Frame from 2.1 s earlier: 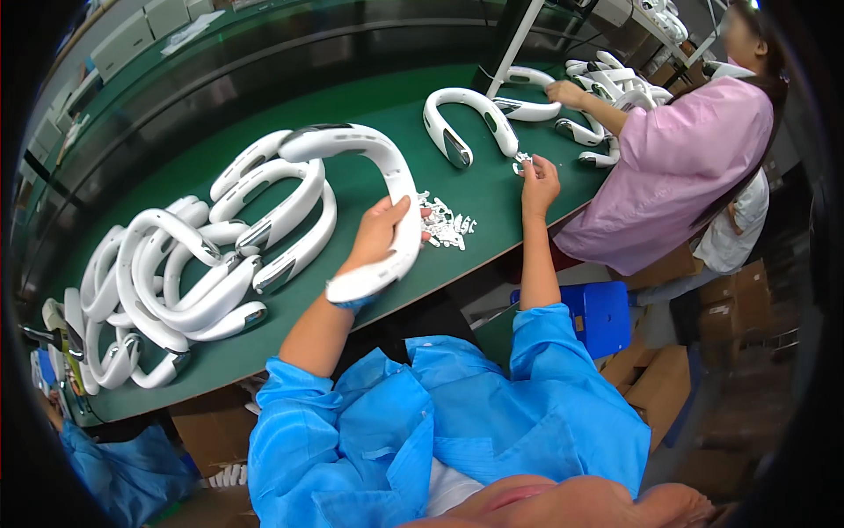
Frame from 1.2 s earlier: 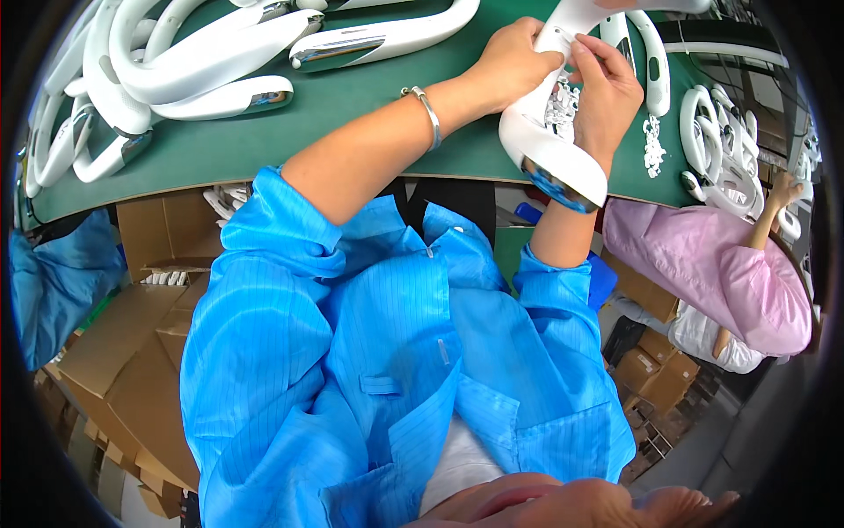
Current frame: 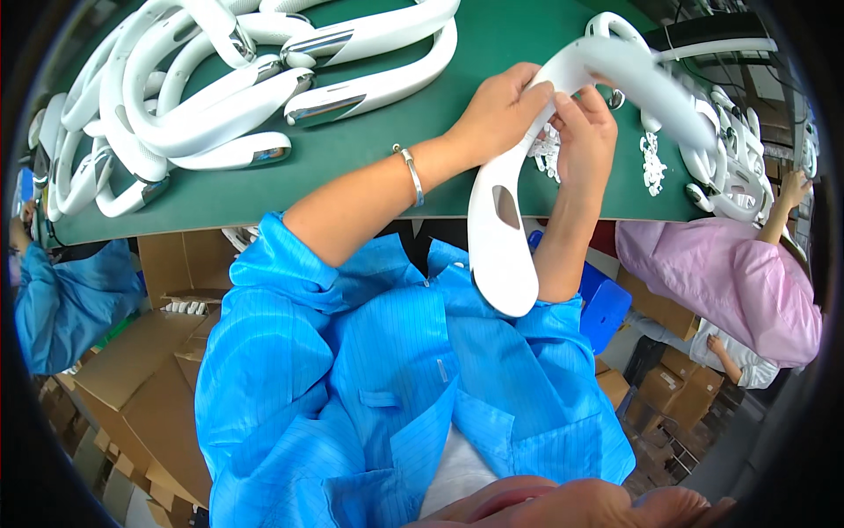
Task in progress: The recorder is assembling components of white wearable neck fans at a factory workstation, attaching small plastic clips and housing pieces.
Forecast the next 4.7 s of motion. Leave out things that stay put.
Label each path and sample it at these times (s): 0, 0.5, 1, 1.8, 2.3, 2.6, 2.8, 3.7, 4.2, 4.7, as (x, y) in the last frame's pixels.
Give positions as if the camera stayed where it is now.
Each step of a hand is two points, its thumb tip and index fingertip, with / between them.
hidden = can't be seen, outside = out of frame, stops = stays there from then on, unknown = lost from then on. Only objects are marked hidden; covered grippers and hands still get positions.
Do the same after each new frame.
white neck fan: (550, 86) (558, 74) (569, 84) (563, 131) (560, 107) (576, 122) (587, 127) (559, 111) (539, 105) (527, 109)
small white plastic clip: hidden hidden hidden hidden hidden hidden hidden (576, 131) (625, 142) (638, 147)
left hand: (547, 89)/(548, 88) (545, 87)/(556, 86) (535, 91)/(546, 87) (563, 141)/(580, 108) (555, 123)/(569, 121) (565, 133)/(581, 101) (566, 149)/(584, 114) (564, 138)/(574, 109) (550, 117)/(558, 95) (543, 114)/(548, 97)
right hand: (562, 93)/(558, 77) (555, 101)/(561, 78) (562, 111)/(584, 80) (568, 142)/(600, 105) (551, 140)/(584, 104) (571, 142)/(589, 106) (589, 163)/(581, 124) (577, 141)/(584, 128) (632, 143)/(633, 131) (572, 142)/(576, 133)

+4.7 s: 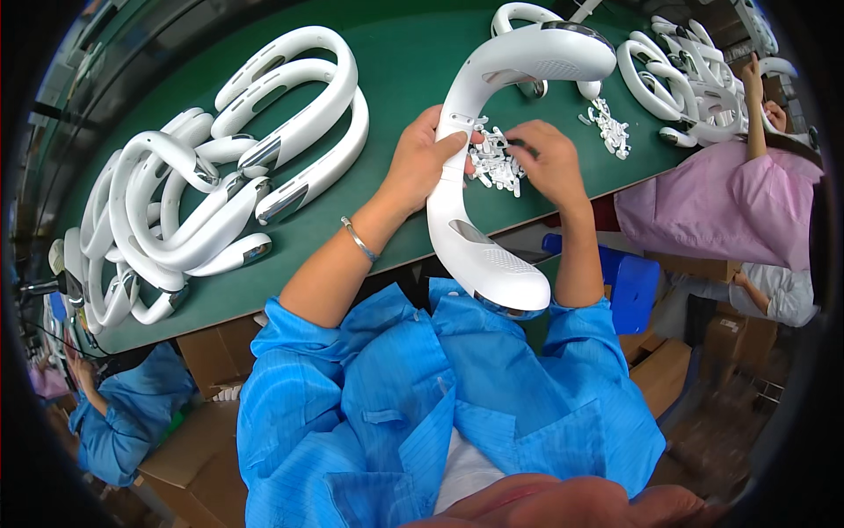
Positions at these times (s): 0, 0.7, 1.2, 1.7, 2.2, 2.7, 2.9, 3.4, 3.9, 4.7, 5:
white neck fan: (452, 139) (455, 134) (455, 134) (457, 134) (449, 127) (447, 126) (452, 129) (455, 129) (455, 125) (455, 127) (459, 121)
small white plastic clip: hidden (508, 127) (490, 111) (500, 120) hidden hidden hidden hidden hidden hidden hidden
small white plastic clip: hidden hidden hidden hidden hidden hidden (595, 111) (536, 120) (483, 112) (464, 126) hidden
right hand: (514, 148)/(514, 138) (520, 136)/(513, 126) (501, 120)/(494, 115) (509, 123)/(500, 115) (547, 127)/(545, 118) (593, 121)/(591, 113) (595, 117)/(594, 106) (539, 119)/(534, 112) (488, 120)/(484, 107) (471, 130)/(472, 115) (473, 130)/(466, 107)

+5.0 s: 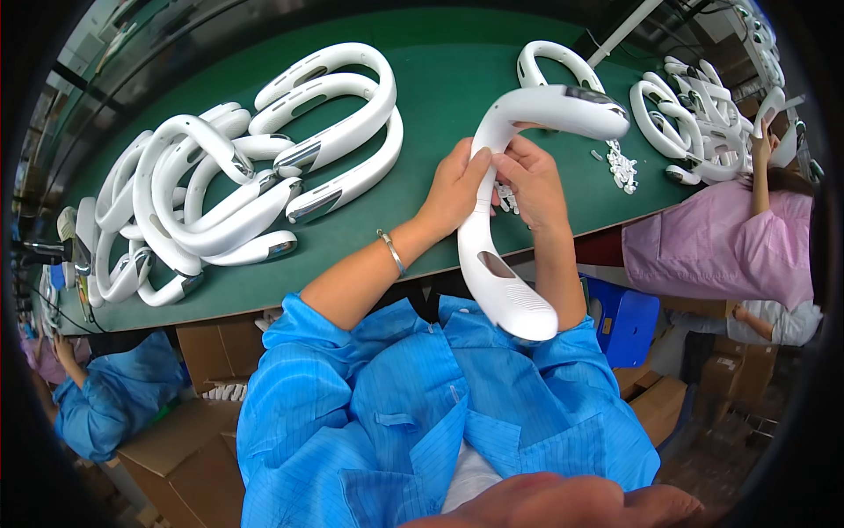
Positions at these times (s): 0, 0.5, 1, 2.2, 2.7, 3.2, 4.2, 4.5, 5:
white neck fan: (485, 148) (452, 136) (693, 114) hidden hidden hidden hidden hidden hidden
white neck fan: (541, 48) (541, 48) (541, 48) (541, 48) (542, 46) (538, 109) (526, 181) (527, 163) (515, 157)
small white plastic clip: hidden hidden hidden (628, 161) (645, 169) (593, 163) (579, 184) (583, 202) (566, 208)
left hand: (489, 151)/(496, 151) (457, 131)/(466, 139) (462, 136)/(462, 132) (540, 61)/(526, 41) (535, 76)/(531, 77) (550, 149)/(550, 152) (548, 222)/(539, 166) (550, 211)/(537, 166) (539, 201)/(544, 200)
right hand: (498, 157)/(493, 136) (490, 181)/(466, 184) (662, 133)/(656, 133) (634, 165)/(632, 161) (649, 176)/(646, 166) (602, 169)/(595, 163) (584, 186)/(577, 174) (587, 206)/(579, 195) (579, 211)/(565, 200)

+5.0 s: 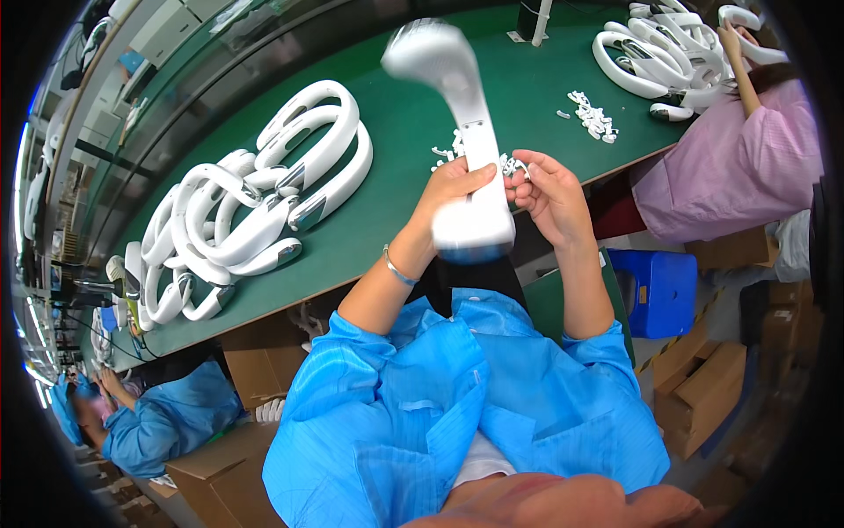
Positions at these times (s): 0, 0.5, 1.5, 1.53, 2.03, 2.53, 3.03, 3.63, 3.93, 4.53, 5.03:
white neck fan: (477, 139) (471, 166) (506, 167) (507, 166) (503, 189) (425, 176) (447, 163) (456, 167) (466, 166) (461, 177) (322, 211)
small white plastic clip: (521, 166) (508, 176) (504, 207) (505, 209) hidden hidden hidden hidden hidden hidden hidden
small white plastic clip: hidden hidden hidden hidden hidden hidden (494, 155) (469, 175) hidden hidden hidden
left hand: (489, 165)/(499, 165) (484, 172)/(484, 166) (504, 214)/(493, 170) (503, 215)/(492, 172) (498, 227)/(496, 196) (444, 195)/(444, 179) (460, 171)/(458, 164) (477, 189)/(470, 163) (472, 186)/(480, 177) (466, 180)/(477, 181) (333, 195)/(339, 178)
right hand: (533, 165)/(518, 159) (523, 174)/(512, 168) (513, 215)/(504, 202) (513, 217)/(504, 204) (517, 231)/(506, 222) (503, 156)/(498, 154) (500, 154)/(492, 131) (481, 176)/(481, 172) (505, 191)/(503, 169) (475, 180)/(470, 182) (347, 178)/(334, 180)

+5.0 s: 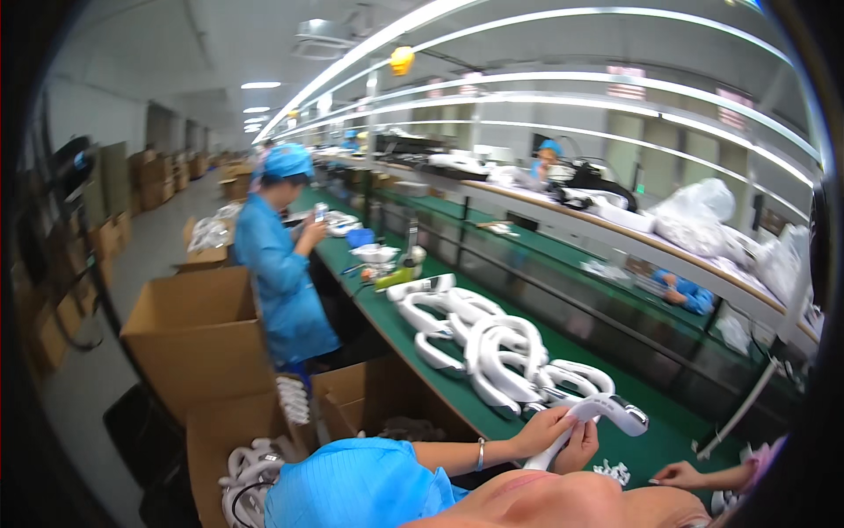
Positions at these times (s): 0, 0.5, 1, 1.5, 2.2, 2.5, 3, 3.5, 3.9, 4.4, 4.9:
white neck fan: (580, 412) (516, 423) (547, 435) (585, 413) hidden hidden hidden (747, 443) stops
white neck fan: (593, 375) (593, 375) (593, 375) (593, 375) (593, 375) (593, 375) (593, 375) (593, 375) (606, 386) (632, 328) (621, 364)
left hand: (574, 417)/(578, 416) (531, 427)/(538, 420) (565, 441)/(568, 438) (580, 409)/(579, 408) (598, 431)/(599, 431) (594, 429)/(595, 428) (576, 423)/(581, 417) (560, 401)/(568, 388) (563, 414)/(572, 400) (616, 379)/(610, 353) (600, 370)/(598, 377)
right hand: (580, 420)/(575, 414) (540, 421)/(538, 401) (577, 468)/(565, 447) (551, 508)/(601, 471) unknown

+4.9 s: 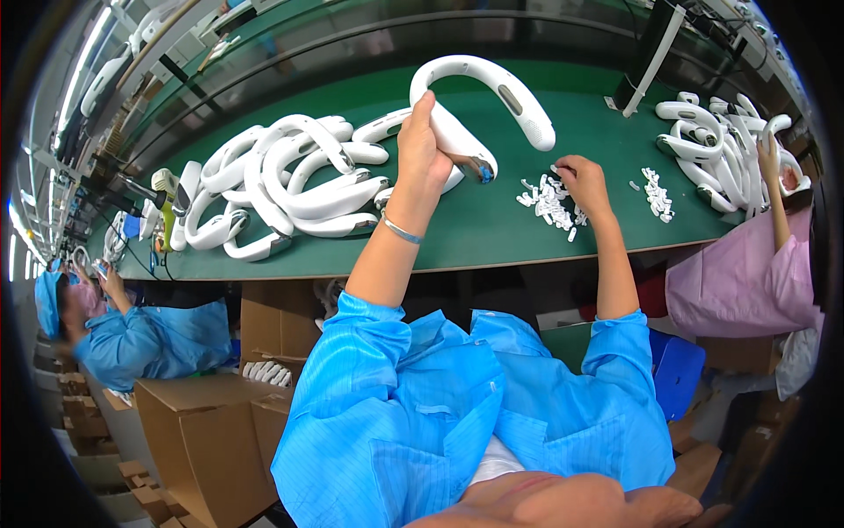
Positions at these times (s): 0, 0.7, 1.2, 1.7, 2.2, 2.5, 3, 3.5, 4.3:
white neck fan: (448, 66) (561, 96) (556, 111) (559, 137) (565, 156) (568, 165) (577, 190) (532, 214) (524, 164)
small white plastic clip: (555, 169) (519, 132) (515, 149) (518, 165) (526, 177) (528, 183) hidden hidden hidden
left hand: (425, 95)/(430, 100) (487, 168)/(520, 173) (480, 185)/(519, 189) (480, 203)/(509, 175) (485, 213)/(509, 177) (486, 217)/(509, 180) (506, 229)/(506, 201) (518, 227)/(516, 210) (541, 199)/(539, 195)
right hand: (562, 171)/(560, 163) (529, 140)/(525, 134) (526, 152)/(541, 130) (529, 170)/(547, 147) (537, 179)/(548, 165) (539, 184)/(547, 174) (542, 206)/(540, 183) (530, 225)/(530, 208) (537, 222)/(530, 217)

